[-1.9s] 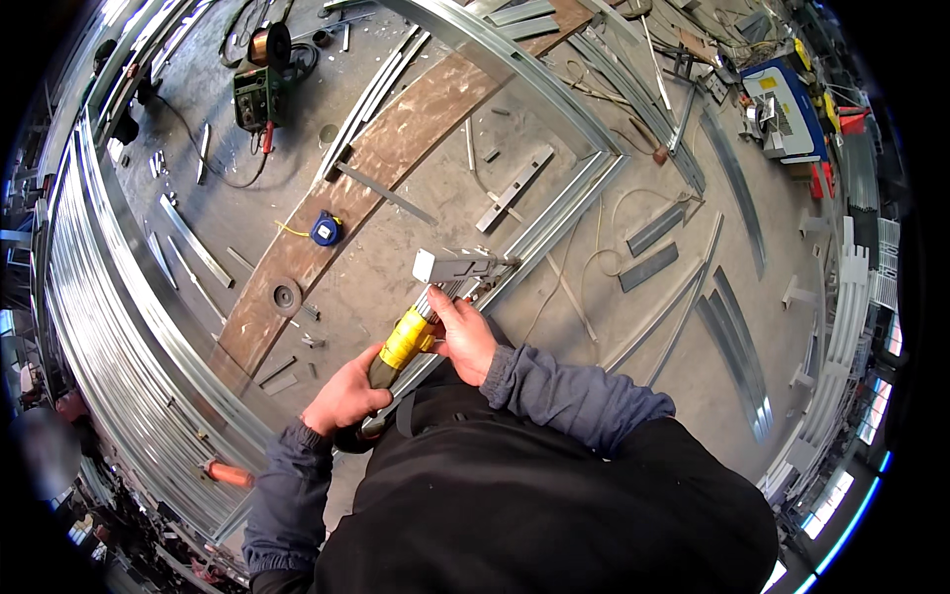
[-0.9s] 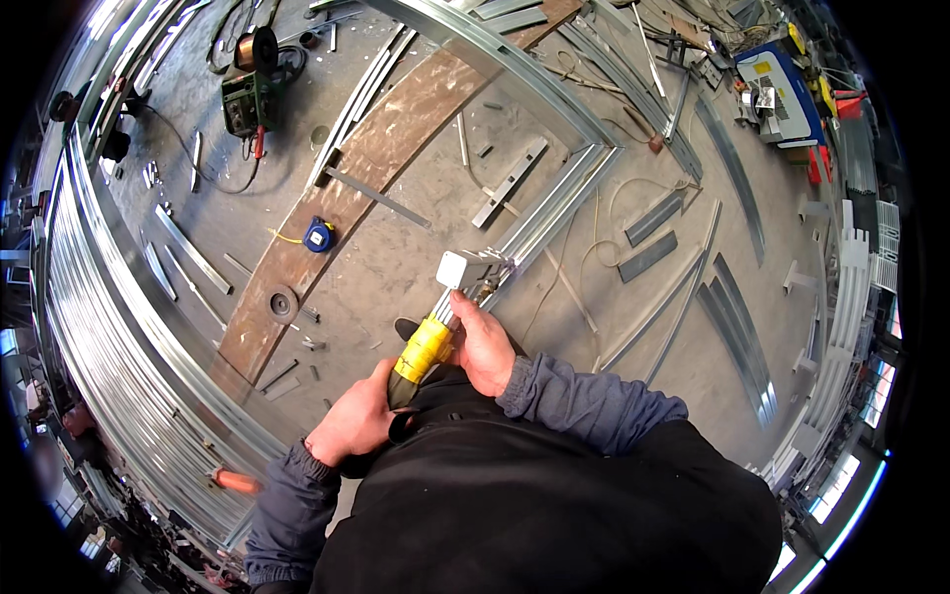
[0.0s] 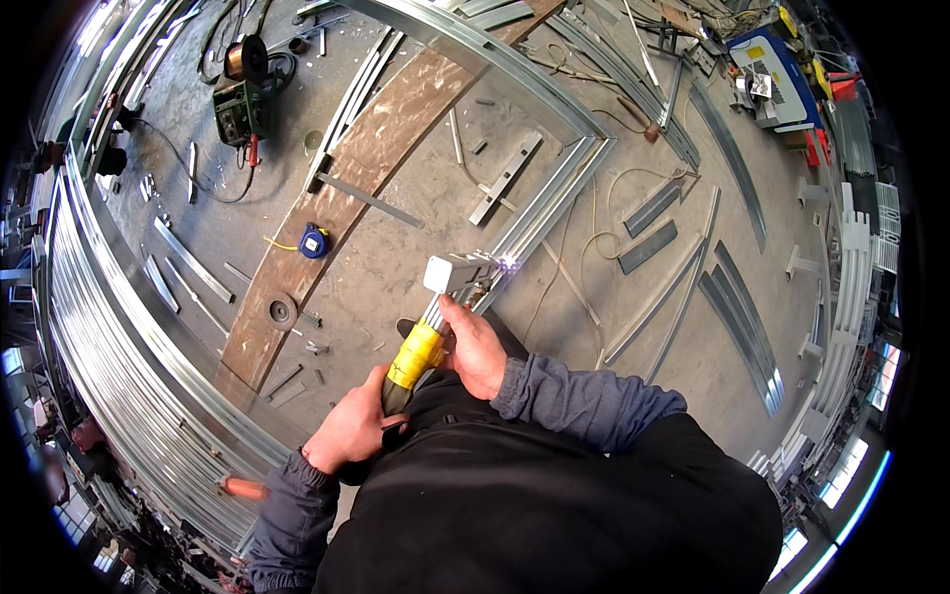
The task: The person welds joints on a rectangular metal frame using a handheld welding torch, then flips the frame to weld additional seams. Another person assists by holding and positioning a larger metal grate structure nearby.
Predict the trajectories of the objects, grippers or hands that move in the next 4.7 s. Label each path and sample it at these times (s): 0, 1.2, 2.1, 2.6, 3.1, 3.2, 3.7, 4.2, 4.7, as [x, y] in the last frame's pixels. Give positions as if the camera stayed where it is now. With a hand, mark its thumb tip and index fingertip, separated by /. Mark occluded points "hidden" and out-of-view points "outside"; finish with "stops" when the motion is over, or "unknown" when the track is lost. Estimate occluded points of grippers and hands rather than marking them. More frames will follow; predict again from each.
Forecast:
handheld laser welding torch with yellow-taped grip: [436, 312] [425, 319] [379, 345] [331, 401] [392, 328] [432, 310] [749, 329] [574, 361] [662, 328]
left hand: [407, 420]/[393, 370] [402, 428]/[386, 378] [391, 442]/[371, 396] [391, 466]/[357, 443] [437, 429]/[382, 385] [450, 424]/[403, 373] [448, 426]/[443, 395] [405, 422]/[371, 406] [390, 403]/[375, 394]
right hand: [447, 295]/[427, 309] [436, 304]/[418, 319] [383, 374]/[378, 328] [381, 419]/[357, 363] [394, 349]/[370, 325] [437, 339]/[406, 325] [759, 354]/[726, 254] [589, 384]/[524, 289] [671, 334]/[614, 269]

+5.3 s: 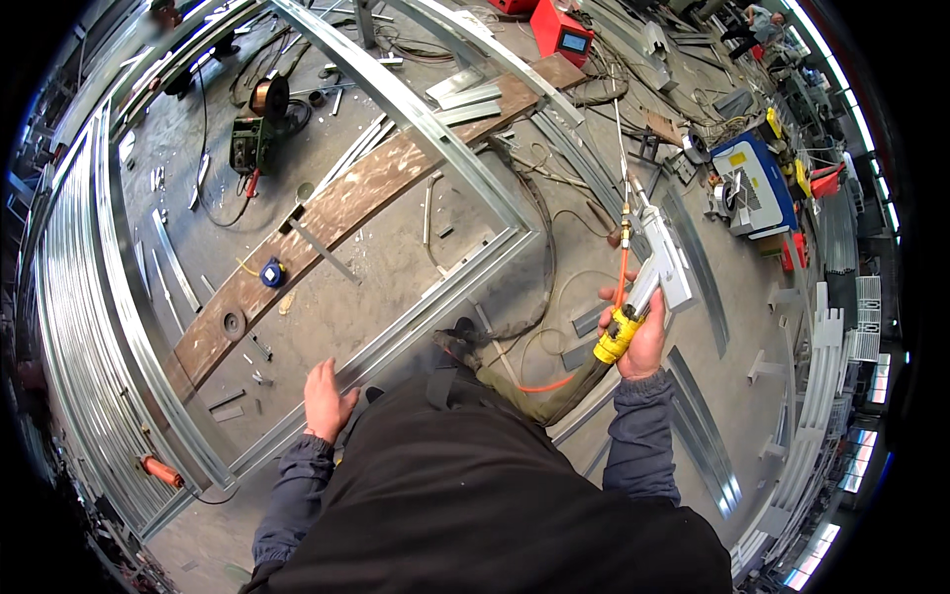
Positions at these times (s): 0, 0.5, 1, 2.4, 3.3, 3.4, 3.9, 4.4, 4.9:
handheld laser welding torch with yellow-taped grip: [641, 293] [619, 261] [568, 180] [173, 493] [195, 482] [195, 490] [209, 494] [173, 376] [241, 476]
left hand: [355, 391]/[331, 359] [467, 331]/[466, 299] [522, 294]/[506, 249] [244, 531]/[226, 524] [258, 521]/[243, 514] [262, 526]/[246, 520] [294, 518]/[267, 517] [272, 440]/[275, 423] [258, 463]/[263, 434]
right hand: [659, 289]/[627, 274] [625, 262]/[602, 258] [585, 170]/[547, 166] [432, 336]/[414, 322] [406, 310]/[386, 302] [405, 312]/[384, 301] [330, 381]/[311, 360] [178, 394]/[161, 360] [249, 504]/[236, 445]

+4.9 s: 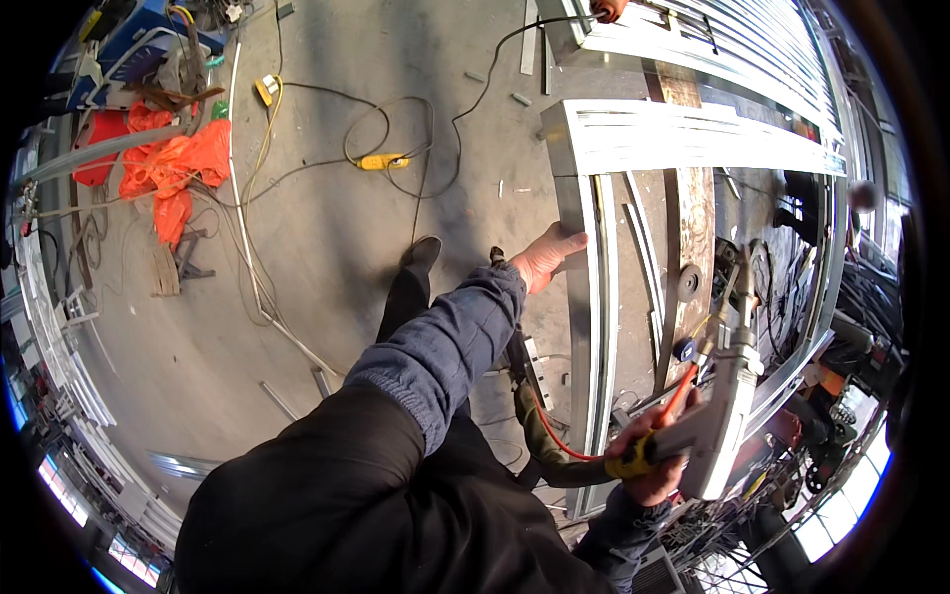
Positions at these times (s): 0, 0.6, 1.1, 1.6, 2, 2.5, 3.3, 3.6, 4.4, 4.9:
handheld laser welding torch with yellow-taped grip: [687, 432] [536, 329] [520, 287] [517, 278] [517, 272] stops
right hand: [677, 455]/[688, 389] [532, 363]/[556, 311] [516, 324]/[546, 279] [510, 317]/[542, 279] [510, 310]/[540, 278] stops

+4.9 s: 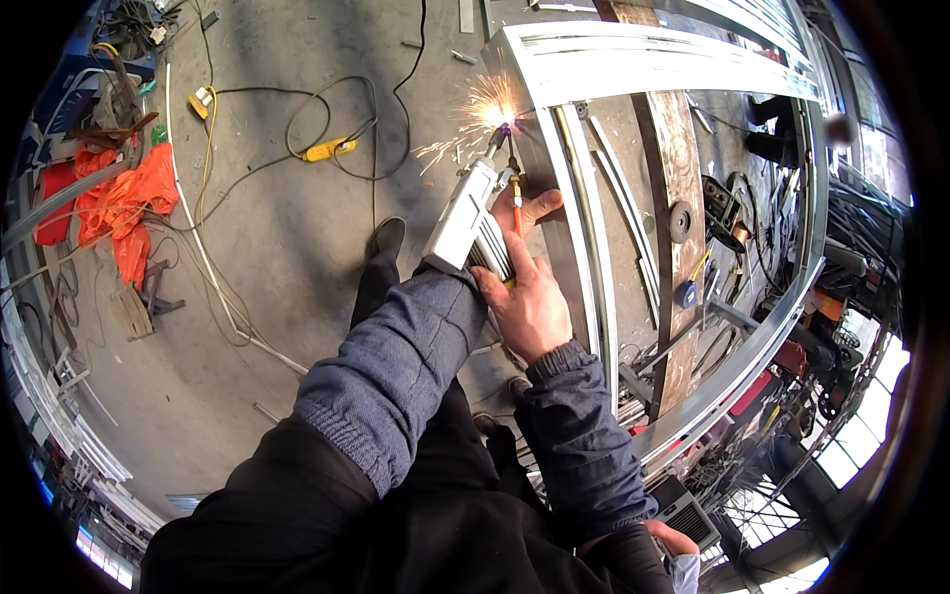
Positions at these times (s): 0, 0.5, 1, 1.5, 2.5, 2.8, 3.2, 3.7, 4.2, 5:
handheld laser welding torch with yellow-taped grip: [478, 230] [479, 230] [478, 231] [479, 230] [478, 231] [478, 230] [478, 231] [479, 235] [566, 409] [615, 543]
left hand: [560, 193]/[559, 174] [558, 196]/[555, 173] [562, 193]/[556, 172] [561, 194]/[556, 173] [563, 196]/[559, 175] [561, 197]/[559, 176] [559, 192]/[559, 176] [558, 192]/[557, 172] [498, 253]/[482, 233] [479, 267]/[503, 228]
right hand: [478, 277]/[507, 234] [478, 276]/[508, 233] [477, 276]/[508, 232] [478, 277]/[508, 234] [477, 276]/[507, 234] [477, 277]/[507, 234] [477, 277]/[506, 234] [479, 282]/[507, 233] [557, 437]/[573, 393] [615, 542]/[618, 525]

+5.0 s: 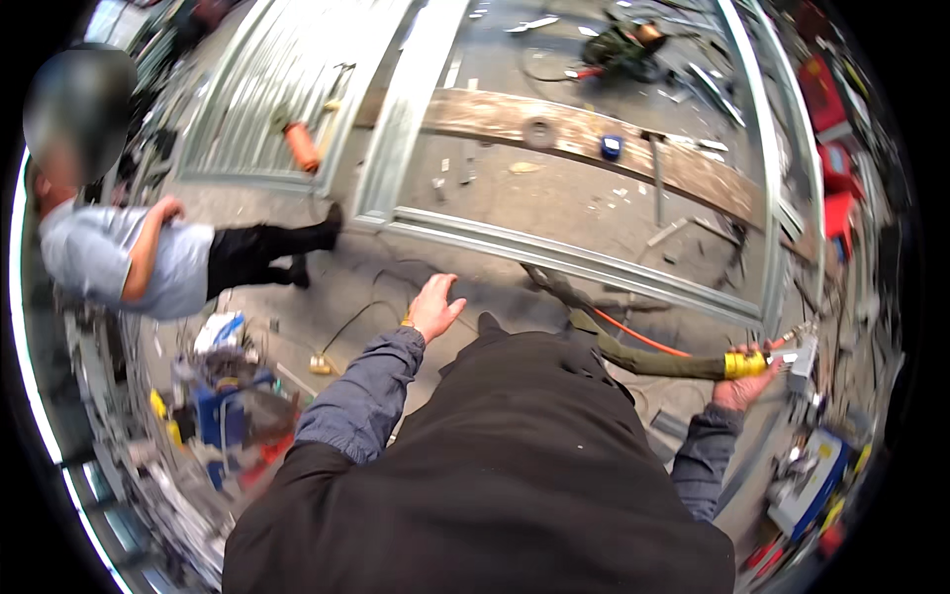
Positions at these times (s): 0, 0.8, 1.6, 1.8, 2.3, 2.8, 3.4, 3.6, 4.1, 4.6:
handheld laser welding torch with yellow-taped grip: [781, 358] [785, 403] [794, 271] [804, 273] [879, 230] [827, 141] [769, 163] [763, 168] [772, 183] [777, 185]
left hand: [460, 303]/[450, 276] [514, 258]/[514, 236] [532, 266]/[537, 245] [524, 272]/[528, 250] [514, 274]/[525, 249] [561, 290]/[565, 256] [565, 277]/[566, 260] stops
right hand: [779, 357]/[765, 340] [791, 403]/[779, 383] [774, 282]/[770, 272] [796, 294]/[806, 275] [876, 253]/[889, 235] [824, 149]/[820, 151] [764, 160]/[761, 159] [754, 162]/[750, 165] [749, 168]/[742, 166] [748, 171]/[744, 168]

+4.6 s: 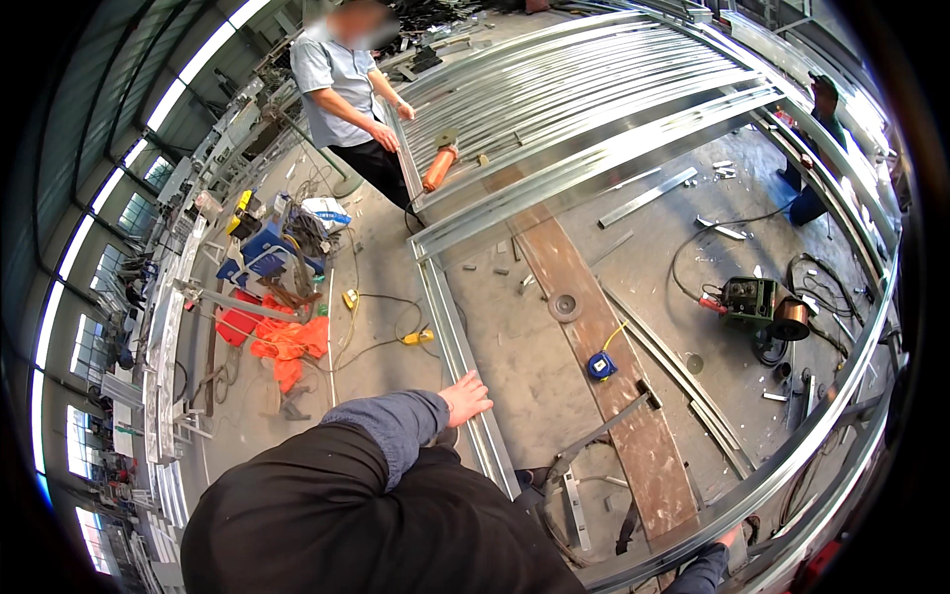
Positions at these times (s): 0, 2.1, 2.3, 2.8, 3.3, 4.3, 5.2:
left hand: [474, 408]/[490, 400] [478, 363]/[493, 358] [478, 364]/[491, 360] [471, 360]/[487, 357] [466, 360]/[484, 355] stops
right hand: [730, 514]/[733, 507] [544, 445]/[555, 438] [545, 449]/[556, 441] [537, 478]/[549, 473] [527, 476]/[531, 468] [518, 470]/[530, 468] [521, 477]/[528, 468]

